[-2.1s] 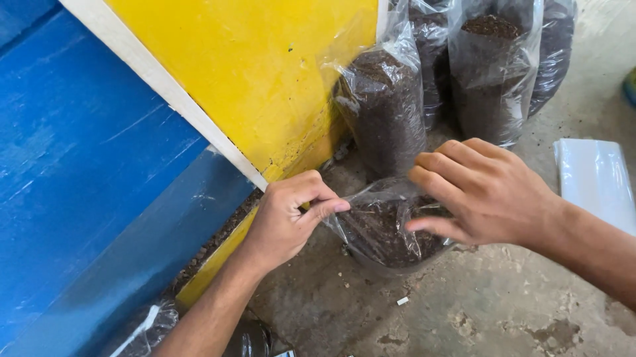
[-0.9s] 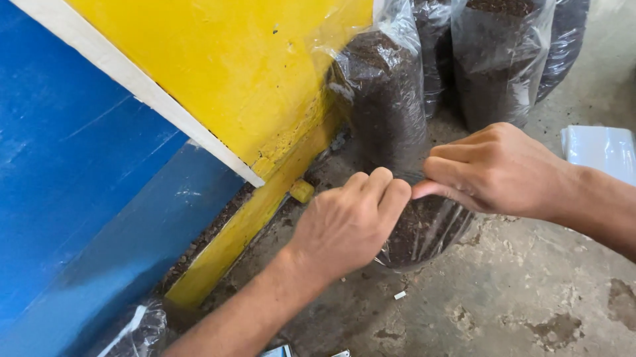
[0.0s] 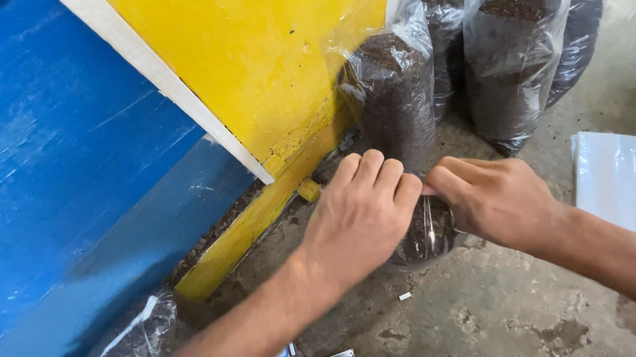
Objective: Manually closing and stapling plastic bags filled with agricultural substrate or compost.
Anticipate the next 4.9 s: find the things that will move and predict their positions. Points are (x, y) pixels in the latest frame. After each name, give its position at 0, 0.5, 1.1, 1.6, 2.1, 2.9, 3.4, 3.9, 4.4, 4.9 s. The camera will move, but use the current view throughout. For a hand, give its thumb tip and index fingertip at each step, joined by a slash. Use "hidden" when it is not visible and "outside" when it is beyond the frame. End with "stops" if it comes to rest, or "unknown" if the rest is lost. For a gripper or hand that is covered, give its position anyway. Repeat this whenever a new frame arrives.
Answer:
clear plastic bag of compost: (417, 222) (425, 223) (422, 216) (405, 221) (426, 221) (409, 225) (425, 222) (403, 220) (410, 223) (416, 223)
left hand: (407, 201)/(403, 191) (409, 181)/(403, 177) (408, 193)/(397, 198) (402, 189)/(394, 189) (418, 200)/(399, 183) (401, 193)/(391, 197) (421, 224)/(402, 196) (404, 196)/(394, 200) (395, 192)/(381, 201) (412, 211)/(404, 203)
right hand: (438, 193)/(443, 188) (418, 180)/(460, 202) (530, 136)/(549, 144) (415, 204)/(425, 187) (410, 178)/(432, 203) (420, 211)/(421, 190) (408, 192)/(422, 204) (417, 216)/(417, 187) (409, 192)/(430, 200) (419, 195)/(441, 204)

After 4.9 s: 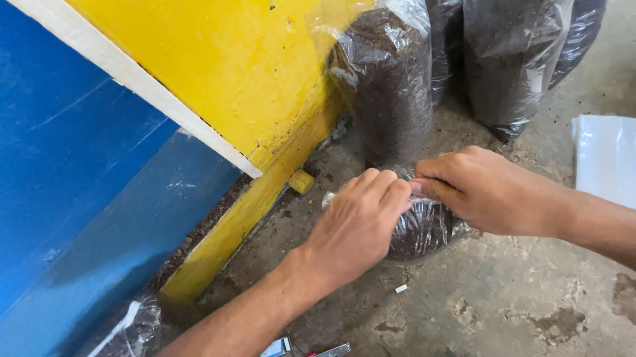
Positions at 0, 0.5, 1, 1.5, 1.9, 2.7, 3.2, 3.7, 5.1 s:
clear plastic bag of compost: (412, 216) (418, 210) (397, 213) (413, 215) (411, 216) (410, 213) (398, 209) (421, 199) (421, 191)
metal stapler with pink tips: (331, 351) (331, 351) (331, 351) (331, 351) (331, 351) (331, 351) (331, 351) (326, 348) (431, 326)
left hand: (409, 204)/(400, 195) (398, 190)/(391, 199) (394, 194)/(392, 195) (396, 203)/(393, 179) (402, 207)/(397, 200) (402, 207)/(398, 197) (383, 202)/(377, 200) (399, 193)/(395, 194) (396, 191)/(395, 191)
right hand: (415, 185)/(438, 195) (529, 124)/(542, 139) (404, 224)/(406, 185) (410, 183)/(422, 185) (406, 190)/(416, 188) (418, 206)/(426, 196) (392, 275)/(396, 266) (351, 347)/(347, 337) (457, 330)/(412, 316)

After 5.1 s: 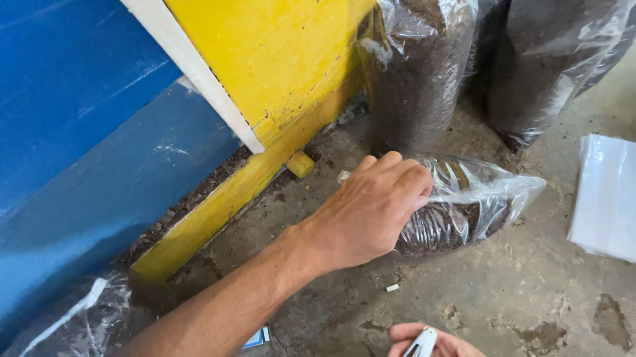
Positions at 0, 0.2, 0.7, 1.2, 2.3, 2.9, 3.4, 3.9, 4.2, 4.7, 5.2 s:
clear plastic bag of compost: (445, 204) (442, 205) (429, 190) (419, 180) (425, 190) (415, 190) (413, 187) (465, 200) (476, 206) (482, 206) (473, 211)
metal stapler with pink tips: (421, 344) (485, 316) (432, 184) (391, 160) (368, 140) (274, 120) (257, 114) (610, 198) (593, 277) stops
left hand: (418, 200)/(416, 200) (415, 201)/(417, 196) (410, 200)/(414, 186) (414, 197)/(413, 183) (410, 211)/(409, 189) (404, 209)/(407, 192) (419, 223)/(414, 189) (452, 231)/(456, 194) (469, 207)/(468, 195) (488, 211)/(479, 195) (496, 195)/(479, 193)
right hand: (446, 350)/(397, 329) (521, 330)/(479, 305) (485, 232)/(489, 191) (463, 221)/(469, 181) (459, 217)/(455, 196) (435, 223)/(451, 186) (438, 214)/(443, 191) (596, 232)/(600, 227) (553, 264)/(582, 239) (496, 201)/(495, 174) (509, 177)/(536, 199)

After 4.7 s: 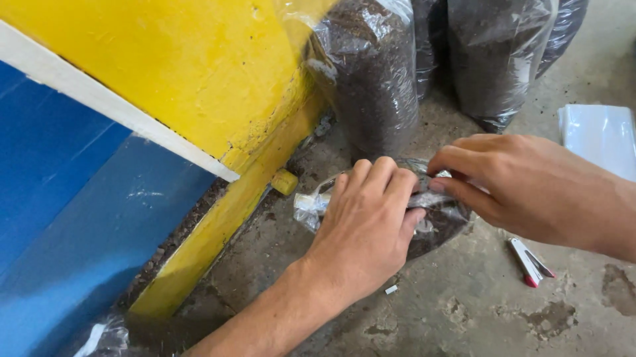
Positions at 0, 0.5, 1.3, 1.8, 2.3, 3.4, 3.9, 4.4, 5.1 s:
clear plastic bag of compost: (417, 206) (415, 210) (404, 212) (394, 216) (409, 213) (390, 210) (392, 206) (387, 214) (383, 208)
left hand: (417, 213)/(408, 198) (425, 195)/(415, 194) (419, 192)/(412, 205) (411, 179)/(408, 192) (421, 200)/(416, 196) (415, 195)/(411, 199) (439, 220)/(421, 192) (422, 204)/(420, 207) (450, 223)/(426, 188)
right hand: (431, 199)/(431, 171) (444, 171)/(476, 188) (440, 161)/(443, 157) (439, 207)/(432, 183) (430, 188)/(449, 191) (432, 225)/(421, 190) (421, 185)/(436, 189) (444, 182)/(453, 168) (434, 183)/(445, 198)

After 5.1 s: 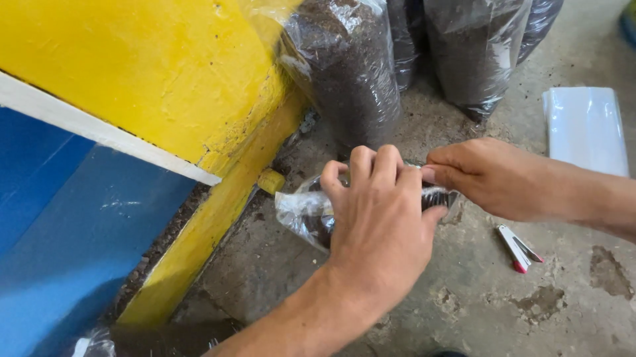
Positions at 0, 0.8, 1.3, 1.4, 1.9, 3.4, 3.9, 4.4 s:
clear plastic bag of compost: (373, 206) (361, 216) (358, 217) (358, 221) (355, 215) stops
left hand: (439, 218)/(414, 184) (421, 195)/(426, 198) (444, 213)/(426, 193) (443, 213)/(430, 196) (434, 204)/(430, 203) (435, 206)/(429, 203) (434, 207)/(429, 200) (425, 218)/(430, 195)
right hand: (423, 178)/(435, 192) (453, 220)/(433, 192) (423, 184)/(445, 205) (424, 190)/(450, 215) (461, 216)/(449, 182) (455, 208)/(471, 224) (444, 221)/(466, 221) (440, 216)/(432, 200)

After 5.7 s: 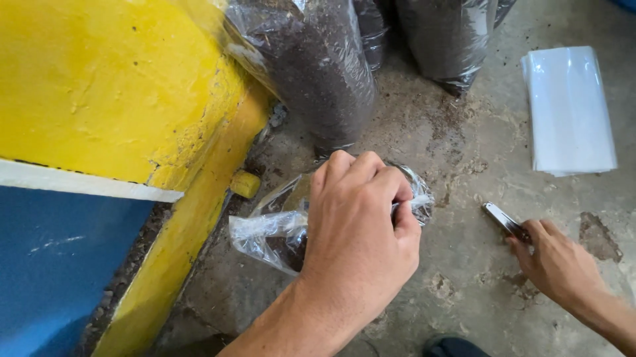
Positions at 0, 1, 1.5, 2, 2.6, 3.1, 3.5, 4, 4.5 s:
clear plastic bag of compost: (328, 220) (326, 220) (324, 221) (320, 225) (319, 225) (323, 224) (328, 223) (369, 218) (337, 234)
metal stapler with pink tips: (508, 223) (538, 193) (519, 210) (480, 216) (466, 207) (460, 202) (462, 192) (582, 135) (515, 258)
left hand: (405, 210)/(403, 201) (404, 211)/(402, 206) (405, 212)/(401, 205) (405, 214)/(401, 207) (405, 215)/(401, 191) (417, 232)/(405, 192) (431, 230)/(415, 199) (402, 266)/(366, 172) (290, 247)/(285, 223)
right hand: (508, 242)/(529, 232) (543, 197)/(489, 199) (522, 227)/(482, 197) (468, 238)/(457, 191) (456, 236)/(438, 188) (449, 226)/(440, 184) (442, 221)/(437, 187) (542, 164)/(521, 155) (510, 211)/(526, 172)

